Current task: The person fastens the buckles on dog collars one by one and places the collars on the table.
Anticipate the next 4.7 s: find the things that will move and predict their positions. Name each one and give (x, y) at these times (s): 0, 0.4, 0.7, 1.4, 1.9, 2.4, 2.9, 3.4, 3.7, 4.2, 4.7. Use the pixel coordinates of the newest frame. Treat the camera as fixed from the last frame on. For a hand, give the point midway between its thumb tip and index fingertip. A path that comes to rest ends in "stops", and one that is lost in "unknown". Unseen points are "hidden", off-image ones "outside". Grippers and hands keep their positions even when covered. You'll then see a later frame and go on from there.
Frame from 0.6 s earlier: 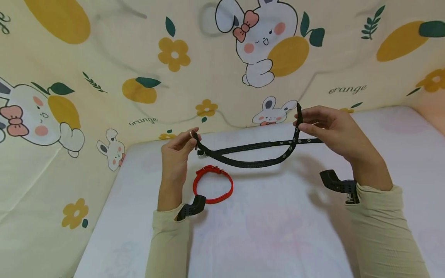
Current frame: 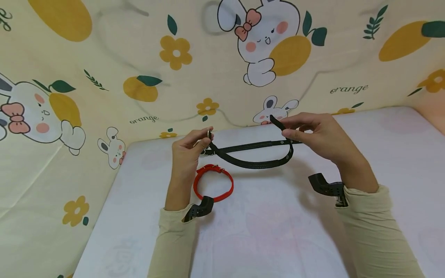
left hand: (215, 135) (223, 135) (228, 137) (239, 142) (244, 146) (247, 147) (237, 141) (240, 143) (243, 144) (237, 142) (236, 142)
right hand: (285, 128) (276, 133) (272, 137) (261, 147) (259, 151) (259, 151) (260, 148) (263, 146) (262, 147) (262, 145) (266, 143)

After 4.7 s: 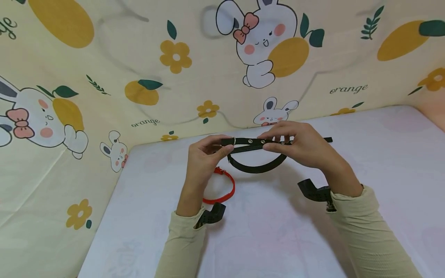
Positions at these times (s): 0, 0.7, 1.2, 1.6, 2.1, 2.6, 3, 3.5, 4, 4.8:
black dog collar with metal buckle: (255, 169) (258, 168) (258, 169) (259, 170) (257, 176) (252, 179) (252, 173) stops
left hand: (236, 143) (241, 145) (245, 147) (248, 149) (248, 148) (242, 139) (243, 141) stops
right hand: (265, 144) (265, 145) (263, 148) (262, 149) (256, 149) (258, 149) (264, 141) (257, 141) stops

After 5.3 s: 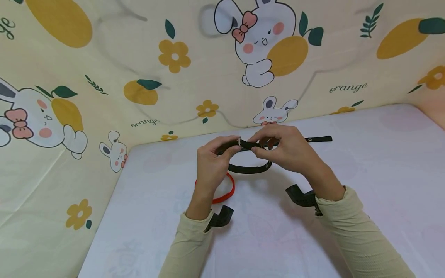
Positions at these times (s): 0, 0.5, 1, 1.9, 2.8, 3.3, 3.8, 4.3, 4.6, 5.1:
black dog collar with metal buckle: (250, 170) (251, 171) (251, 169) (249, 165) (249, 162) (250, 160) (251, 163) (248, 158) (247, 159) (251, 165)
left hand: (245, 143) (244, 142) (244, 142) (241, 140) (238, 138) (242, 140) (243, 142) (238, 140) (237, 139) (242, 142)

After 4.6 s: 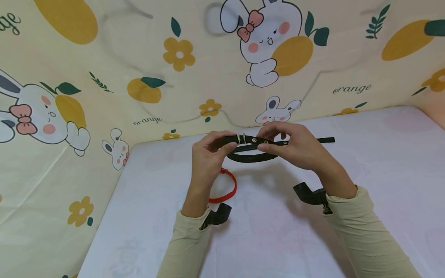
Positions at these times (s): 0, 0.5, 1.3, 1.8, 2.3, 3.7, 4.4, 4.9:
black dog collar with metal buckle: (251, 158) (255, 165) (254, 163) (254, 163) (255, 166) (251, 168) (250, 165) (251, 169)
left hand: (240, 139) (246, 142) (245, 141) (246, 143) (251, 146) (244, 138) stops
right hand: (263, 143) (261, 144) (262, 142) (262, 142) (259, 146) (263, 134) stops

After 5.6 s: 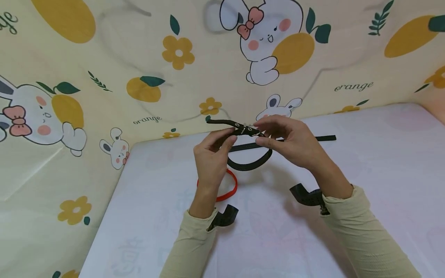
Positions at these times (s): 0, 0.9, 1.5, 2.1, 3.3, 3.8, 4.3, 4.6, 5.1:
left hand: (240, 132) (235, 134) (237, 132) (254, 144) (251, 142) (253, 142) (251, 141) (238, 134) (233, 134)
right hand: (260, 134) (267, 128) (270, 124) (260, 133) (259, 143) (260, 141) (258, 144) (262, 142) (264, 137)

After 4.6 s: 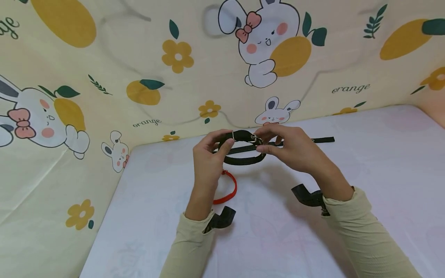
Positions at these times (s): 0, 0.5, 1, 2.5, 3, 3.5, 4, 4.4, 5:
black dog collar with metal buckle: (245, 161) (248, 161) (248, 163) (249, 171) (250, 174) (255, 180) (257, 185) (257, 190) (258, 190)
left hand: (237, 136) (232, 136) (230, 136) (230, 137) (234, 150) (241, 157) (244, 166) (245, 172) (218, 158)
right hand: (260, 143) (262, 138) (265, 135) (268, 143) (268, 143) (271, 155) (271, 164) (271, 171) (295, 148)

